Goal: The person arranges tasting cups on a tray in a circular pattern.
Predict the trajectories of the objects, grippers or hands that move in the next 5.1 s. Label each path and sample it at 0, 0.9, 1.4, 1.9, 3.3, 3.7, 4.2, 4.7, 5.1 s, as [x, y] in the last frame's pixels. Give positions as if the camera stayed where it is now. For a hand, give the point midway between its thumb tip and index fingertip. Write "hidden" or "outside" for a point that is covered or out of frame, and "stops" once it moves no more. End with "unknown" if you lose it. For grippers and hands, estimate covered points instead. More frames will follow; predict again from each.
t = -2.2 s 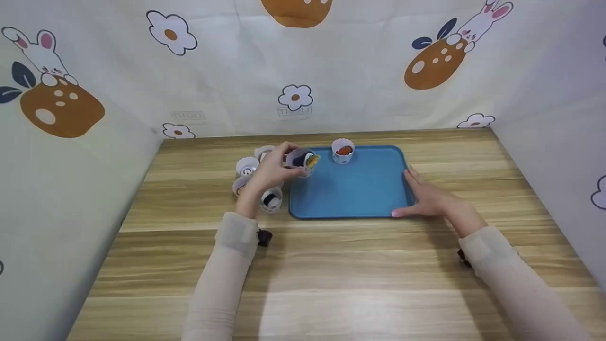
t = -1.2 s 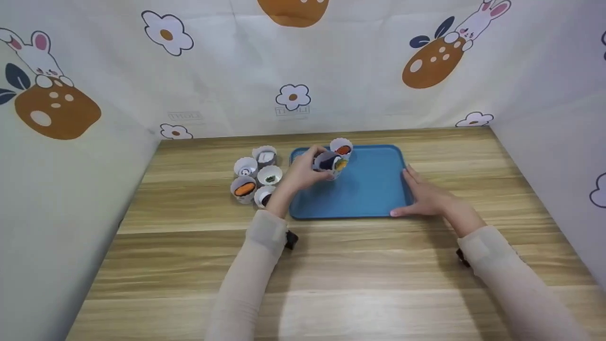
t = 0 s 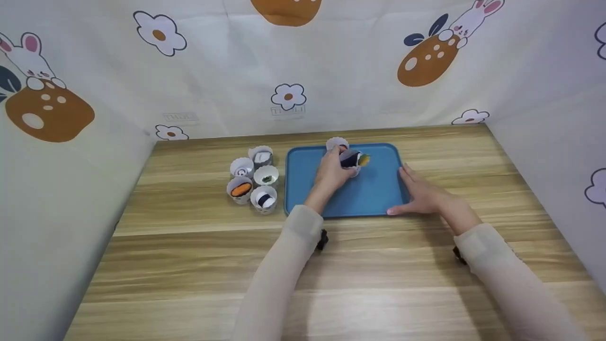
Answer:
left hand: [347, 162] [346, 168] [343, 170] [342, 169] [324, 162] [313, 158] [291, 156] [264, 163] [240, 170]

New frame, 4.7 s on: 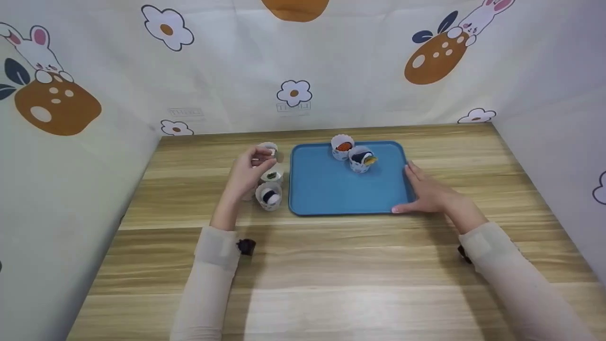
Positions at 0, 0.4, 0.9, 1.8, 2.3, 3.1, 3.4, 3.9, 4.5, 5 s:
left hand: [269, 159] [245, 166] [230, 175] [236, 183] [238, 184] [241, 186] [242, 187] [240, 186] [236, 183] [233, 180]

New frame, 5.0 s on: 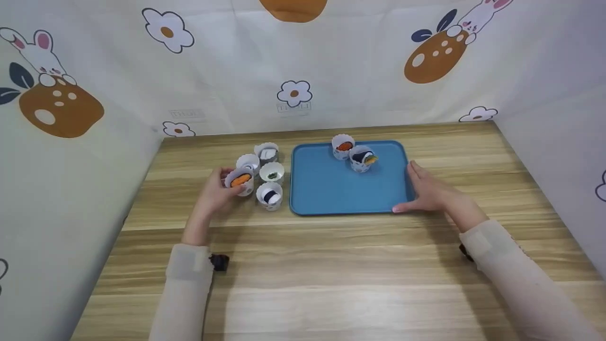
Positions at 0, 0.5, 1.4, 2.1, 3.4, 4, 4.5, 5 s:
paper cup with orange-topped sushi: [240, 182] [241, 179] [256, 176] [269, 177] [304, 178] [326, 182] [345, 184] [359, 181]
left hand: [234, 181] [235, 178] [252, 175] [264, 176] [301, 177] [324, 180] [344, 183] [355, 181]

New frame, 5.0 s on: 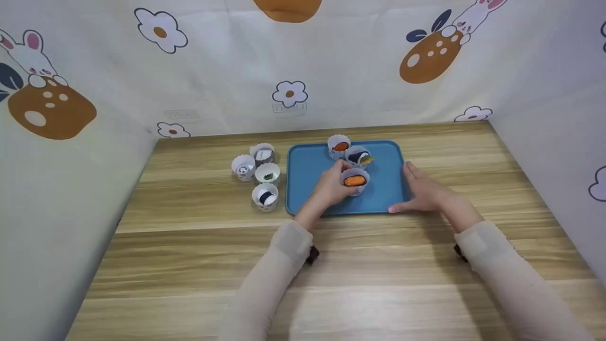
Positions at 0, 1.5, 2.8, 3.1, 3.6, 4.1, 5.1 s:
paper cup with orange-topped sushi: [355, 182] [367, 179] stops
left hand: [351, 181] [362, 178] [353, 179] [351, 181] [346, 185] [338, 186] [302, 187]

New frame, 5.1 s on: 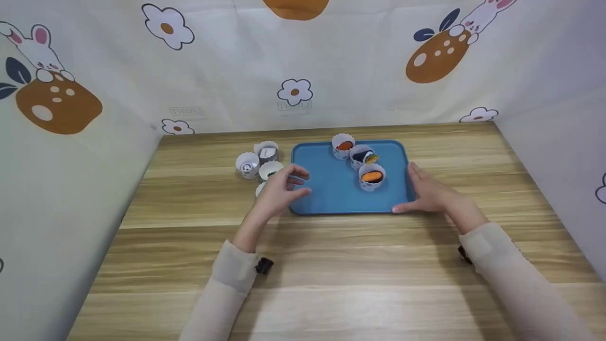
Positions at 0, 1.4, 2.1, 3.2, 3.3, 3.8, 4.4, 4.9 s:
paper cup with white nori-banded sushi: [259, 190] [259, 190] [259, 190] [271, 194] stops
left hand: [306, 185] [263, 189] [258, 191] [258, 194] [259, 195] [262, 196] stops

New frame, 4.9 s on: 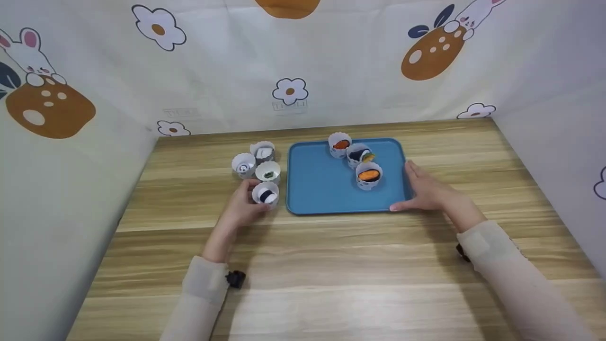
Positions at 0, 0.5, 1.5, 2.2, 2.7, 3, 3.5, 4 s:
paper cup with white nori-banded sushi: [265, 195] [267, 197] [269, 197] [271, 198] [273, 197] [272, 195] [276, 193] [282, 190]
left hand: [260, 200] [261, 199] [264, 200] [266, 200] [268, 199] [267, 197] [271, 195] [278, 192]

